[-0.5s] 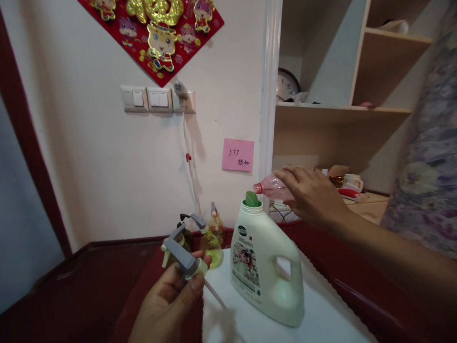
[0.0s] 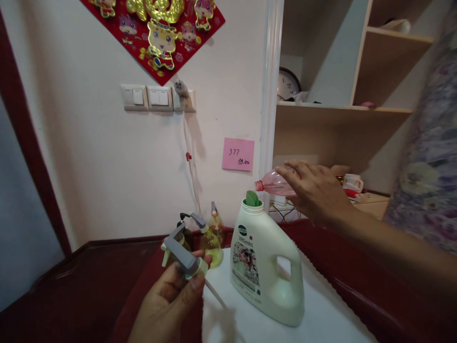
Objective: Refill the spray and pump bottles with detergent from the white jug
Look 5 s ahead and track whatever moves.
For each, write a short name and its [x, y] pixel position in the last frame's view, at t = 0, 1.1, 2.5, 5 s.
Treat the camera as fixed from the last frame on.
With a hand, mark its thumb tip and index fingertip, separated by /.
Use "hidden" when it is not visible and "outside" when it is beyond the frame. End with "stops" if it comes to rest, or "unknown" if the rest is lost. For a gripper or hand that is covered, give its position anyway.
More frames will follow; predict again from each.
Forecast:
pink translucent bottle: [282, 182] [282, 178] [276, 172] hidden
right hand: [291, 188]/[279, 171] [292, 182]/[277, 170] [281, 182]/[259, 177] unknown

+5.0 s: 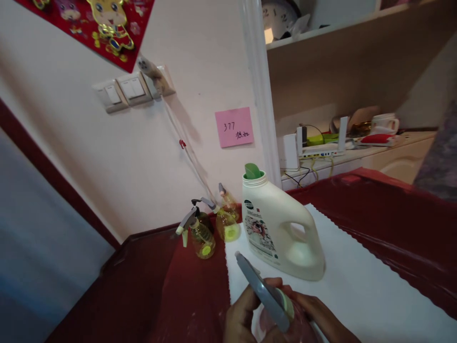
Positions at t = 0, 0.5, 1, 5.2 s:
pink translucent bottle: hidden hidden [262, 327] [222, 256]
gray and green spray head with tube: hidden hidden [239, 272] [204, 224]

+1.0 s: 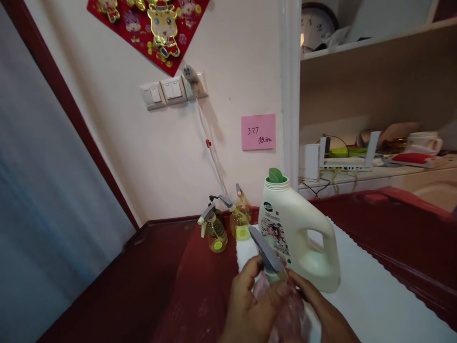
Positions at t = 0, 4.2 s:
pink translucent bottle: [282, 310] [244, 246]
gray and green spray head with tube: [268, 257] [233, 214]
left hand: [291, 284]/[283, 260] [268, 290]/[270, 278]
right hand: [286, 321]/[278, 269] [313, 228]/[310, 209]

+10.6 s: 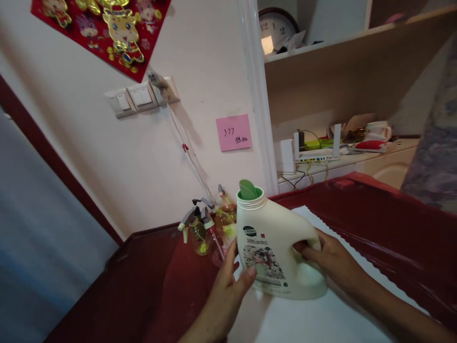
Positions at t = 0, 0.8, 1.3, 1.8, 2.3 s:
left hand: [255, 265]/[242, 233] [256, 279]/[248, 250] [251, 280]/[242, 246] [211, 255]/[211, 251] [193, 255]/[187, 250]
right hand: [292, 240]/[287, 230] [296, 246]/[300, 244] unknown

